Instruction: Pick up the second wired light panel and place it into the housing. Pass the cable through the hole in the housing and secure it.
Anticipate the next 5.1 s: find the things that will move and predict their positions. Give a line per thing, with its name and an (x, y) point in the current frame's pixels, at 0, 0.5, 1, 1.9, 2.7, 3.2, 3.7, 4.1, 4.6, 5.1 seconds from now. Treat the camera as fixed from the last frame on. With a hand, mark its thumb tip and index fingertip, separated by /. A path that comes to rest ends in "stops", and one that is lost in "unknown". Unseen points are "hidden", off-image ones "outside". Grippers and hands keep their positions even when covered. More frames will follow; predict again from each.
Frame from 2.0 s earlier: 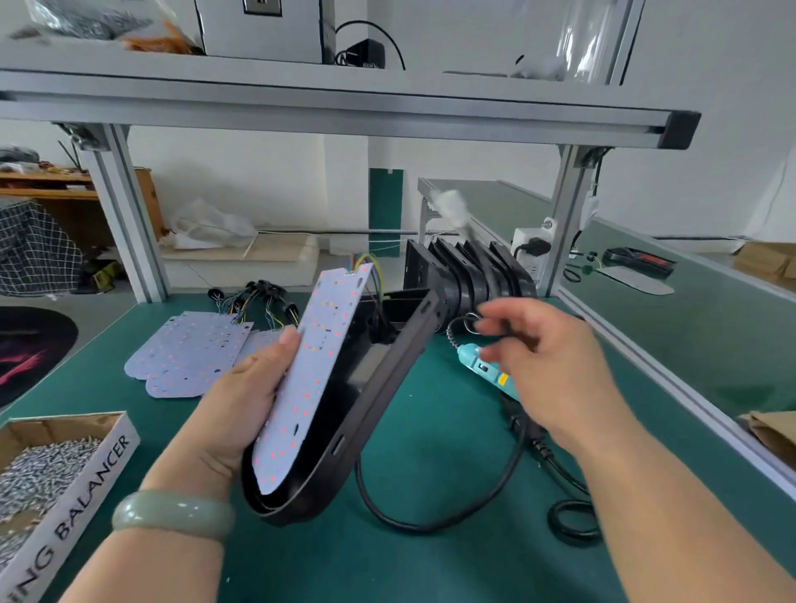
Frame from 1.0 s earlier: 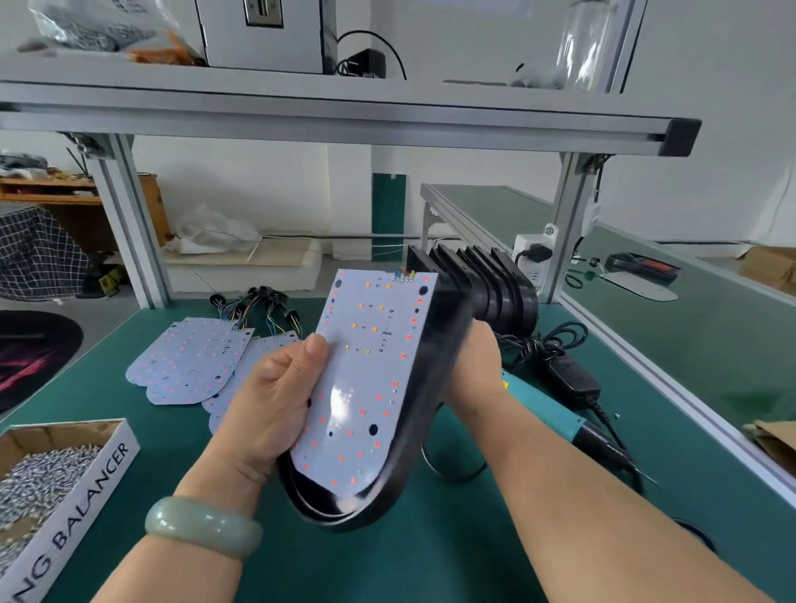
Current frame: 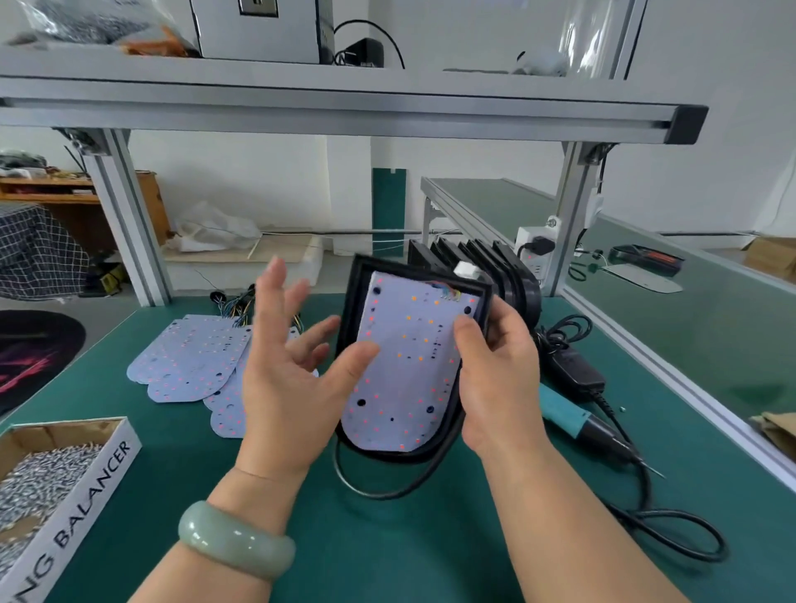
white LED light panel: (408, 361) (387, 392) (422, 365) (404, 382) hidden hidden hidden hidden hidden hidden
black lamp housing: (410, 361) (391, 393) (426, 366) (406, 383) (355, 348) (356, 345) (293, 352) (331, 319) (352, 340) (370, 352)
black cable with white connector: (398, 494) (403, 508) (413, 506) (417, 512) (400, 494) (413, 501) (418, 500) (432, 523) (422, 497) (447, 490)
left hand: (372, 339)/(299, 262) (359, 325)/(365, 321) (381, 365)/(383, 370) (365, 321)/(348, 299) (356, 335)/(356, 311) (335, 308)/(287, 274) (377, 333)/(422, 362) (347, 313)/(357, 327) (400, 372)/(428, 403) (394, 362)/(363, 294)
right hand: (455, 314)/(463, 287) (421, 337)/(429, 298) (459, 319)/(469, 297) (441, 335)/(452, 299) (413, 348)/(407, 319) (408, 334)/(455, 380) (385, 350)/(383, 378) (375, 402)/(418, 428) (401, 338)/(403, 304) (396, 360)/(407, 327)

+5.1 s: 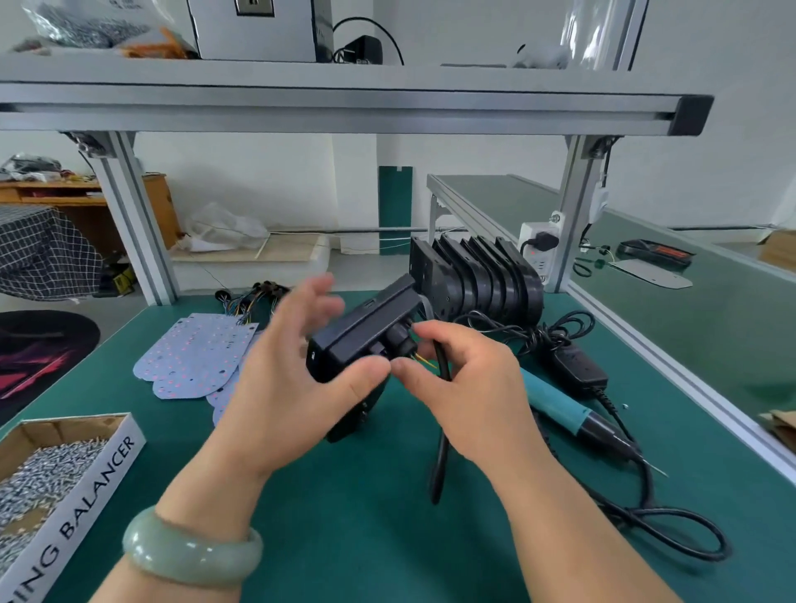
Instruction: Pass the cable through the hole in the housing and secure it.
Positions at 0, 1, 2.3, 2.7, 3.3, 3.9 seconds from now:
white LED light panel: hidden hidden (384, 400) (314, 367) (375, 424) (382, 451)
black lamp housing: (363, 348) (385, 350) (394, 387) (318, 369) (376, 427) (383, 452)
black cable with white connector: (438, 485) (443, 480) (411, 501) (440, 486) (457, 521) (479, 548)
left hand: (386, 358)/(356, 290) (419, 364)/(416, 341) (406, 420)/(401, 341) (297, 352)/(328, 344) (342, 405)/(338, 412) (360, 407)/(357, 423)
right hand: (391, 356)/(402, 323) (416, 341)/(427, 306) (433, 373)/(414, 331) (517, 315)/(494, 283) (447, 423)/(439, 420) (416, 424)/(404, 422)

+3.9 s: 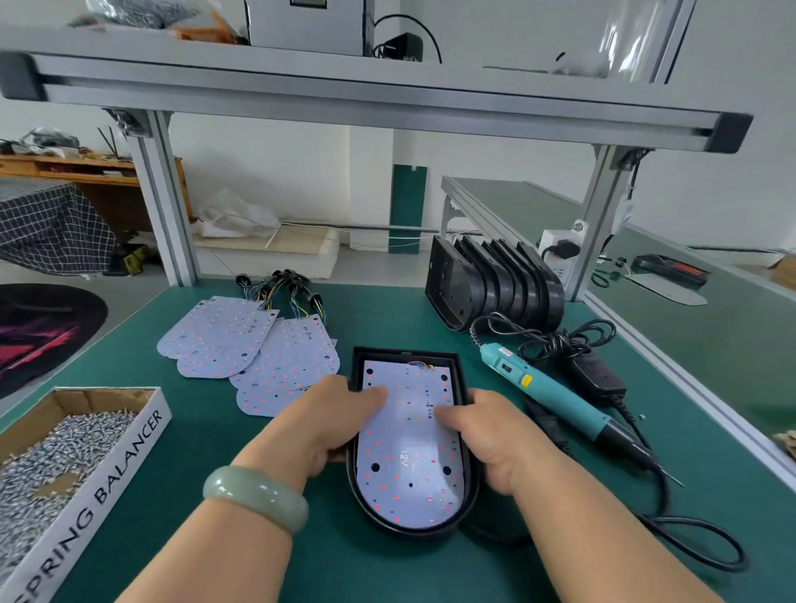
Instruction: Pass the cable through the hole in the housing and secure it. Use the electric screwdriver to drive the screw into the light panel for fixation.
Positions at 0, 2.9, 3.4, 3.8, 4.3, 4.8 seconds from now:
black lamp housing: (410, 443) (417, 425) stops
teal electric screwdriver: (562, 400) (619, 301) (612, 356) (604, 345) (618, 380) (612, 382)
right hand: (437, 419)/(425, 416) (619, 284)/(576, 271) (627, 325)/(572, 315) (618, 326)/(590, 304) (617, 329)/(609, 355) (610, 326)/(601, 351)

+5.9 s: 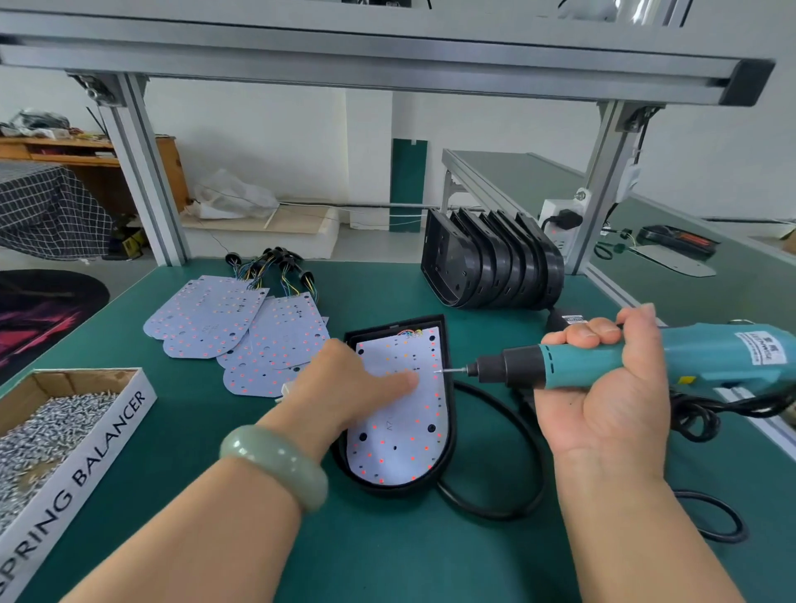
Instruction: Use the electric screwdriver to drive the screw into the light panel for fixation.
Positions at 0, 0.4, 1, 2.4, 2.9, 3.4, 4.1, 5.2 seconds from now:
white LED light panel: (398, 408) (413, 414) (413, 414) (405, 418) stops
black lamp housing: (396, 408) (419, 414) (420, 414) (401, 416) stops
teal electric screwdriver: (634, 358) (620, 292) (567, 259) (673, 337) (650, 337) (639, 342) (625, 343) (600, 345)
small silver screw: (443, 370) (456, 360) (449, 371) hidden hidden hidden hidden hidden
right hand: (634, 296)/(630, 329) (565, 256)/(578, 269) (504, 247)/(518, 260) (628, 278)/(622, 301) (611, 279)/(607, 304) (616, 282)/(609, 308) (625, 278)/(610, 312) (599, 284)/(582, 309)

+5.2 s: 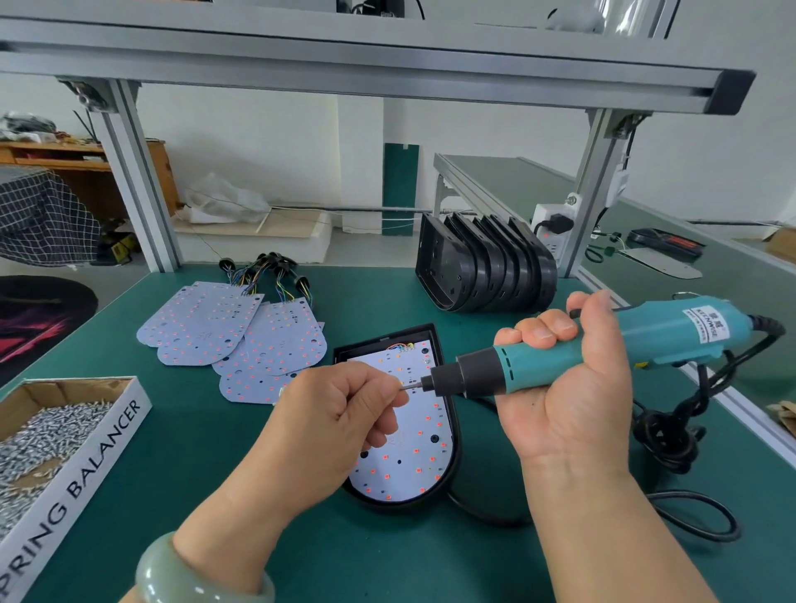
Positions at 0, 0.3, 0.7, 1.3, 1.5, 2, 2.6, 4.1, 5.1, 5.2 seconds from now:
teal electric screwdriver: (597, 348) (602, 350) (604, 349) (613, 348) (618, 344) (509, 279) (445, 241) (643, 348) (628, 352) (628, 354)
small silver screw: (405, 388) (413, 381) (423, 377) (416, 372) (420, 373) (369, 365) (365, 368) hidden hidden hidden
left hand: (388, 376)/(410, 405) (395, 366)/(407, 407) (409, 366)/(428, 380) (351, 357)/(326, 348) (399, 401)/(342, 417) (405, 406)/(362, 407) (406, 407)/(369, 408) unknown
right hand: (595, 289)/(579, 313) (594, 289)/(589, 317) (607, 288)/(595, 315) (612, 286)/(604, 316) (603, 285)/(598, 314) (458, 248)/(471, 263) (387, 240)/(402, 255) (610, 290)/(605, 317) (596, 293)/(591, 320) (599, 296)/(595, 322)

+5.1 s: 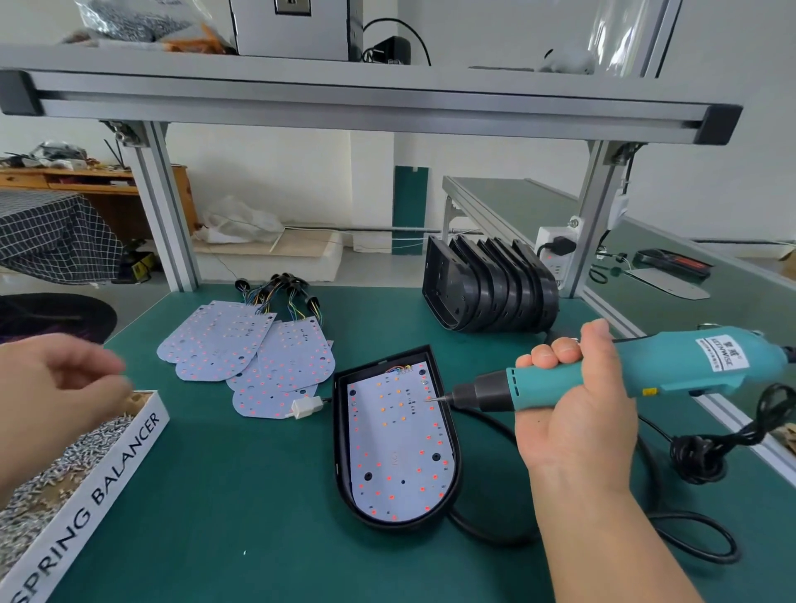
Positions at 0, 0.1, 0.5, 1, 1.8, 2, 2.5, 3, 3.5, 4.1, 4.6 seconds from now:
white LED light panel: (399, 440) (399, 440) (399, 440) (399, 440) (399, 440) (399, 440) (416, 439) (417, 438) (417, 439) (422, 435) (424, 434)
black lamp housing: (397, 439) (397, 439) (397, 439) (397, 439) (397, 439) (397, 439) (420, 438) (421, 437) stops
teal electric screwdriver: (619, 372) (619, 373) (625, 377) (610, 376) (599, 375) (602, 375) (599, 360) (570, 348) (564, 342) (536, 328) (557, 334)
small silver screw: hidden hidden hidden (408, 397) (410, 402) (403, 399) (429, 451) (425, 470) stops
right hand: (588, 315)/(584, 341) (590, 318)/(587, 342) (608, 315)/(602, 345) (601, 312)/(596, 346) (588, 314)/(585, 348) (597, 313)/(591, 348) (547, 316)/(560, 338) (500, 329)/(512, 343) (487, 330)/(500, 347) (457, 327)/(475, 353) (489, 319)/(492, 337)

